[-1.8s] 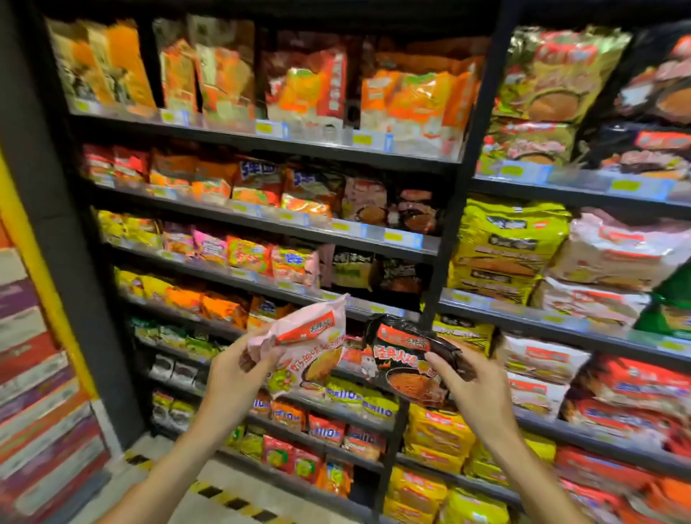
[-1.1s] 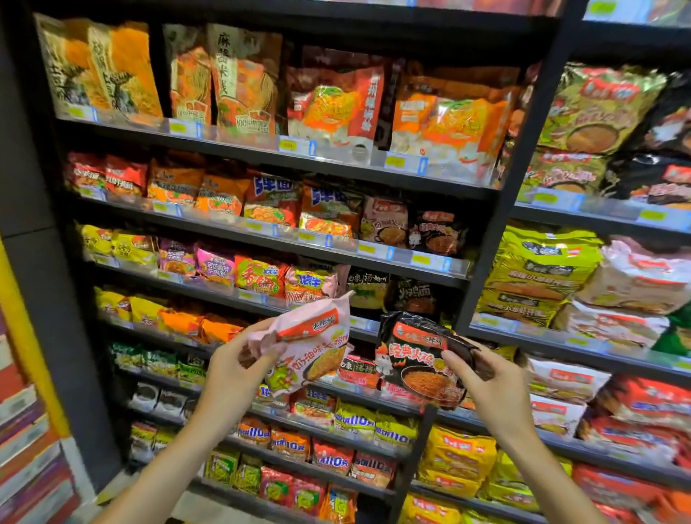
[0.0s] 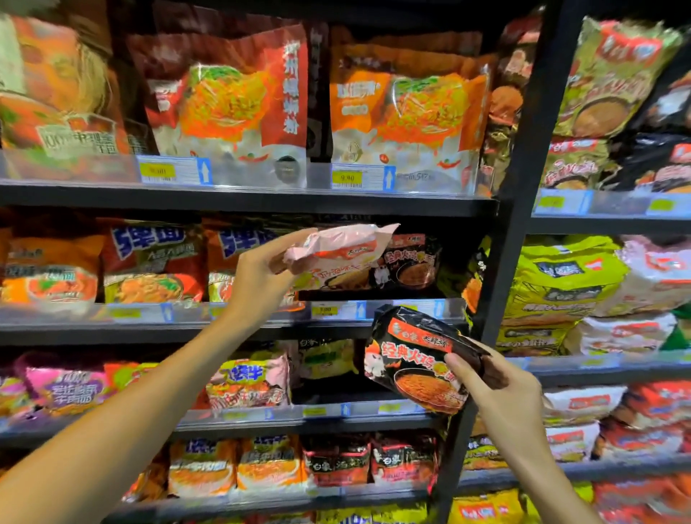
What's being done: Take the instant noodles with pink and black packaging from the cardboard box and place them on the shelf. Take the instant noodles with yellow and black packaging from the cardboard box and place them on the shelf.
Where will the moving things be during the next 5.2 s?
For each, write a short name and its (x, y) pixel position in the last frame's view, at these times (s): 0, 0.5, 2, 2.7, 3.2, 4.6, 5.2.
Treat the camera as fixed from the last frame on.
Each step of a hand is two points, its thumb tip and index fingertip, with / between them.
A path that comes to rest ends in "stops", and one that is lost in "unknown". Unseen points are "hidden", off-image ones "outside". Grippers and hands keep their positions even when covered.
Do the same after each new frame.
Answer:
pink instant noodle packet: (339, 255) (346, 270) (335, 258) (334, 257) (337, 256) (346, 286) hidden
black noodle packet with red label: (421, 360) (430, 336) (408, 270) (402, 267) (401, 268) (419, 291) hidden
left hand: (314, 260)/(312, 233) (327, 262)/(317, 251) (364, 297)/(345, 295) (377, 305)/(361, 290) (370, 309)/(360, 285) outside unknown
right hand: (452, 362)/(454, 346) (467, 339)/(467, 328) (408, 276)/(428, 252) (379, 282)/(408, 274) (383, 284)/(406, 270) outside unknown

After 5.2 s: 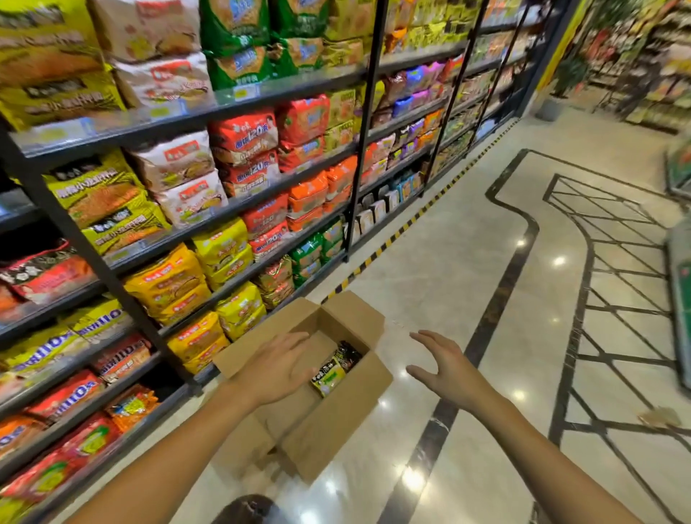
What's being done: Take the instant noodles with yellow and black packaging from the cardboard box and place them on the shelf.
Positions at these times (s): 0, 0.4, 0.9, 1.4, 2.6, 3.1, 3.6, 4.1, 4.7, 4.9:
yellow and black noodle packet: (328, 376) (328, 376) (328, 376) (328, 376) (329, 371) (305, 355) (301, 357) (269, 308) (227, 249) (229, 240)
black spicy chicken noodle packet: (348, 354) (348, 354) (348, 354) (348, 354) (348, 354) (344, 353) (338, 345) (316, 292) (306, 220) (305, 211)
left hand: (318, 366)/(313, 340) (323, 334)/(314, 323) (316, 304)/(310, 302) (322, 337)/(320, 330) (327, 373)/(323, 376) (306, 357)/(300, 359) (300, 359)/(295, 360) (268, 313)/(261, 314) (224, 257)/(199, 253) (228, 255)/(212, 246)
right hand: (407, 365)/(412, 332) (389, 330)/(389, 306) (374, 296)/(374, 279) (358, 322)/(354, 309) (350, 359)/(347, 348) (342, 366)/(352, 355) (342, 347)/(346, 348) (327, 288)/(324, 286) (329, 213)/(322, 211) (328, 204)/(320, 200)

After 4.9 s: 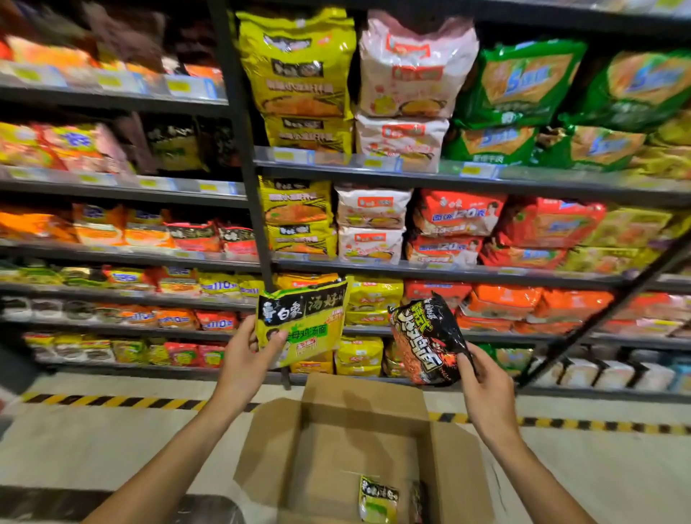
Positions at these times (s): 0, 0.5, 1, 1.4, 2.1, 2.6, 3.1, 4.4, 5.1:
yellow and black noodle packet: (303, 321) (192, 350) outside outside (43, 194) (96, 144) (146, 132) (156, 148) (157, 150)
black spicy chicken noodle packet: (429, 340) (346, 330) (156, 315) (106, 299) (169, 213) (181, 190) (188, 171) (198, 144) (201, 151)
left hand: (286, 337)/(282, 317) (156, 375)/(155, 354) outside outside (10, 197)/(1, 176) (74, 151)/(73, 130) (134, 142)/(130, 126) (161, 169)/(171, 163) (181, 181)/(192, 163)
right hand: (461, 357)/(455, 343) (384, 344)/(379, 328) (189, 321)/(193, 301) (130, 297)/(144, 281) (185, 216)/(194, 209) (188, 195)/(199, 190) (204, 177)/(206, 170) (221, 139)/(220, 148) (201, 161)/(211, 162)

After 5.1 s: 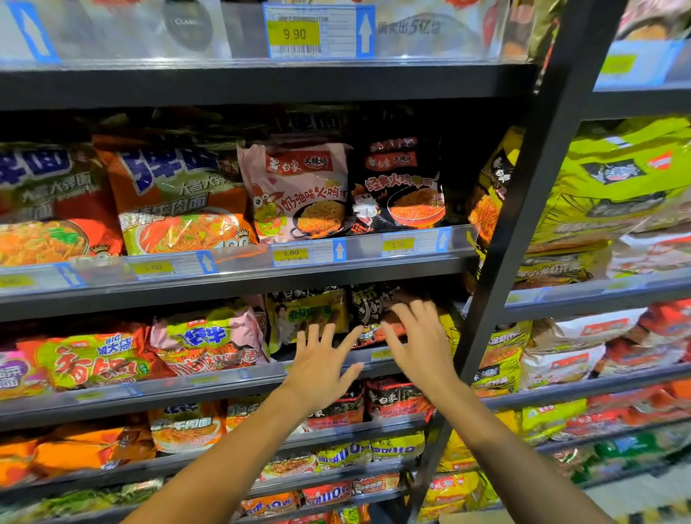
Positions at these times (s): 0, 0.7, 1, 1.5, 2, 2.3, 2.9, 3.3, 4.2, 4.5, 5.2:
left hand: (361, 361)/(359, 324) (342, 361)/(329, 327) (341, 359)/(326, 330) (341, 371)/(333, 344) (365, 476)/(367, 434) outside outside outside outside outside outside
right hand: (386, 325)/(394, 321) (363, 334)/(380, 324) (359, 326)/(382, 328) (381, 364)/(390, 331) outside/(463, 479) outside unknown

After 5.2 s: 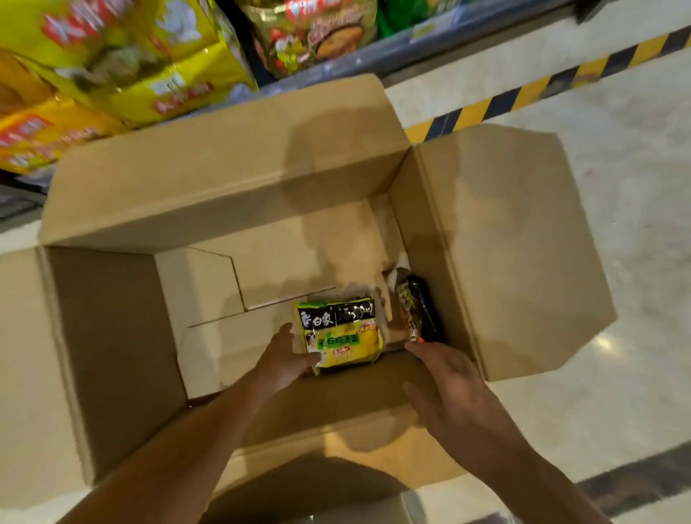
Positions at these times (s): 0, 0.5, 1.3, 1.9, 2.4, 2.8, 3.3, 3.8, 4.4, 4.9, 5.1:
yellow and black noodle packet: (339, 332) (350, 331) (283, 309) (100, 296) hidden hidden hidden hidden hidden hidden hidden
black spicy chicken noodle packet: (417, 309) (417, 309) (398, 312) (367, 265) hidden hidden hidden hidden hidden hidden hidden
left hand: (320, 359)/(290, 324) (333, 340)/(317, 337) (278, 324)/(271, 309) (64, 332)/(67, 293) unknown
right hand: (405, 383)/(405, 340) (407, 370)/(403, 334) (397, 346)/(415, 331) (387, 308)/(401, 282) unknown

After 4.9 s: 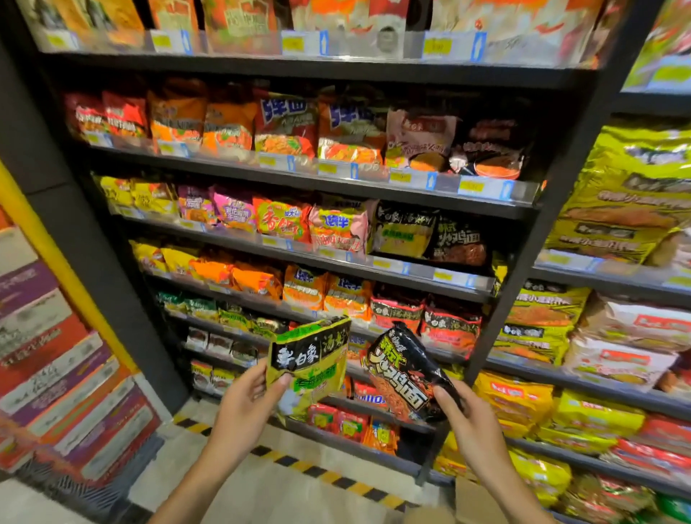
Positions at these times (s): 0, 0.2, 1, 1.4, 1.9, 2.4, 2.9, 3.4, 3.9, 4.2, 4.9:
yellow and black noodle packet: (310, 365) (329, 306) (400, 196) (408, 213) (397, 206) (395, 210) (392, 205) (394, 209) (397, 208) stops
black spicy chicken noodle packet: (408, 373) (409, 317) (439, 240) (453, 224) (451, 211) (448, 223) (447, 229) (442, 215) (448, 223) stops
left hand: (290, 379)/(294, 358) (311, 335)/(315, 316) (391, 234)/(399, 215) (395, 235)/(395, 236) (410, 260)/(422, 245) (396, 266)/(401, 256) (423, 266)/(431, 250) (426, 277)/(435, 258) (406, 274)/(414, 254) (403, 275)/(412, 254) (392, 198)/(406, 177)
right hand: (435, 387)/(432, 372) (436, 340)/(436, 331) (474, 285)/(477, 277) (484, 269)/(484, 259) (482, 242)/(483, 229) (489, 238)/(489, 247) (488, 249)/(483, 257) (442, 264)/(454, 242) (434, 262)/(443, 252) (436, 265)/(443, 253) (428, 197)/(431, 177)

